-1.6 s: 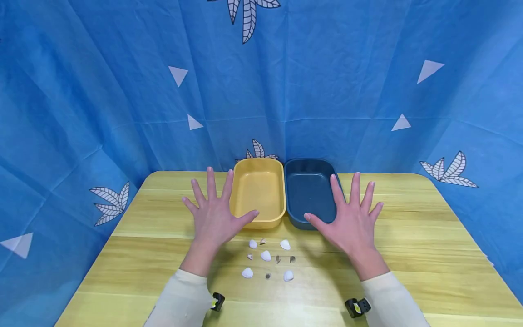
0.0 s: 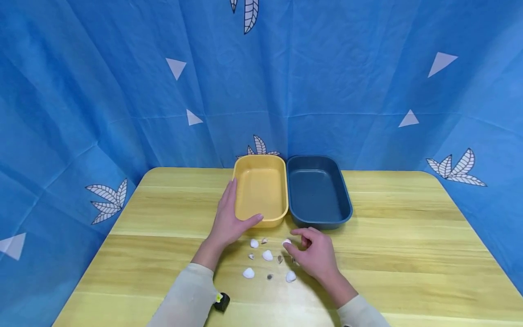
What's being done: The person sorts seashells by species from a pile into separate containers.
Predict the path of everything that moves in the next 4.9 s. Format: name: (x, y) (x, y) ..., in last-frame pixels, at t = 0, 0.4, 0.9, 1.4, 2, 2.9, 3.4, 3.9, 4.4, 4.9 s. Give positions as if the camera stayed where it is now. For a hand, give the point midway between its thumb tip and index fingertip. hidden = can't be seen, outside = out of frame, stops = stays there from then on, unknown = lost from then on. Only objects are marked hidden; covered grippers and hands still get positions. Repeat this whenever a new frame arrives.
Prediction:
white clam shell: (287, 243) (287, 242) (286, 242) (286, 244) (286, 242) (284, 227) (281, 199) (274, 181) (270, 177) (270, 177)
right hand: (289, 239) (288, 242) (288, 243) (287, 243) (288, 243) (286, 227) (283, 200) (277, 181) (274, 176) (273, 177)

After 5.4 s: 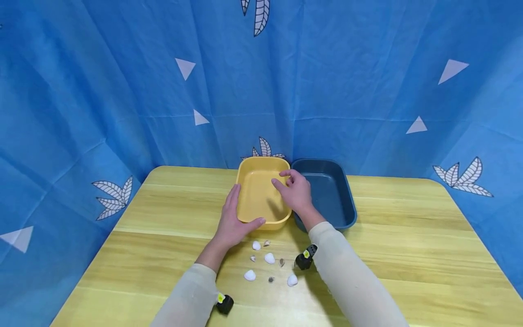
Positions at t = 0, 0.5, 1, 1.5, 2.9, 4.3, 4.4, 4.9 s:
white clam shell: (292, 280) (292, 280) (292, 280) (292, 280) (293, 279) (291, 268) (290, 263) (285, 235)
right hand: (278, 178) (283, 180) (286, 199) (288, 229) (294, 278) (294, 269) (293, 264) (289, 236)

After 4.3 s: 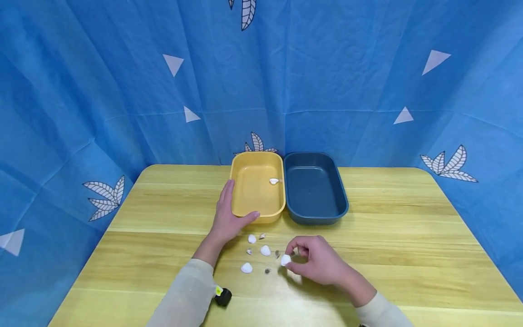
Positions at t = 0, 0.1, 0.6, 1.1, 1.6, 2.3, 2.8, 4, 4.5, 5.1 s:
white clam shell: (285, 260) (284, 255) (279, 228) (273, 197) (266, 176) (267, 171) (265, 174) (274, 185) stops
right hand: (288, 260) (288, 256) (282, 229) (276, 198) (270, 177) (270, 173) (268, 175) (272, 173) (273, 171) (274, 193)

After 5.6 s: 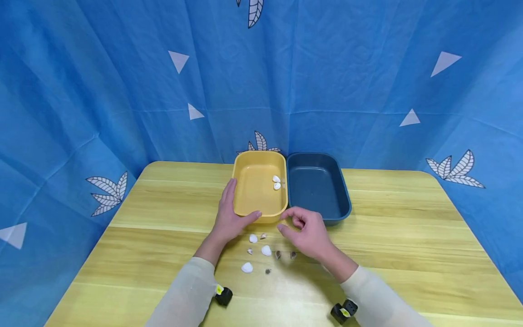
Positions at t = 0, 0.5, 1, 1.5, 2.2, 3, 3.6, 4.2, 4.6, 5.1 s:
white clam shell: (266, 250) (266, 250) (265, 250) (260, 253) (261, 253) (262, 244) (266, 207) (265, 175) (264, 170) (265, 168)
right hand: (281, 223) (274, 244) (270, 254) (265, 254) (263, 253) (265, 244) (268, 208) (268, 176) (266, 171) (267, 169)

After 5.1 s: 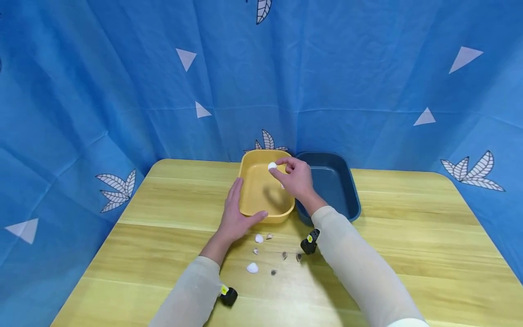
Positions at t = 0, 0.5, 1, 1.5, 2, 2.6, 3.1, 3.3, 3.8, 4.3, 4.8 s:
white clam shell: (272, 166) (271, 170) (267, 193) stops
right hand: (274, 167) (273, 171) (274, 170) (274, 171) (273, 188) (267, 229) (259, 253) (257, 255) (251, 262) (248, 270) (250, 272)

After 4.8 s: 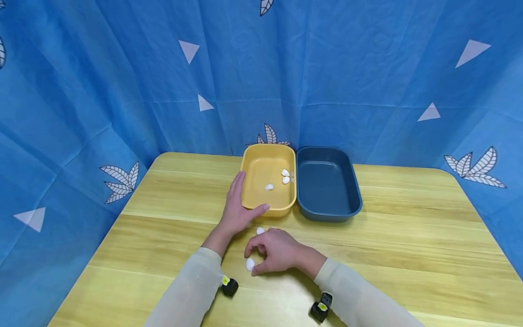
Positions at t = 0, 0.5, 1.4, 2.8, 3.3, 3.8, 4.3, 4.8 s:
white clam shell: (250, 264) (253, 264) (264, 228) (272, 164) stops
right hand: (252, 264) (255, 264) (267, 229) (275, 165) (274, 165) (279, 163) (281, 183) (277, 220)

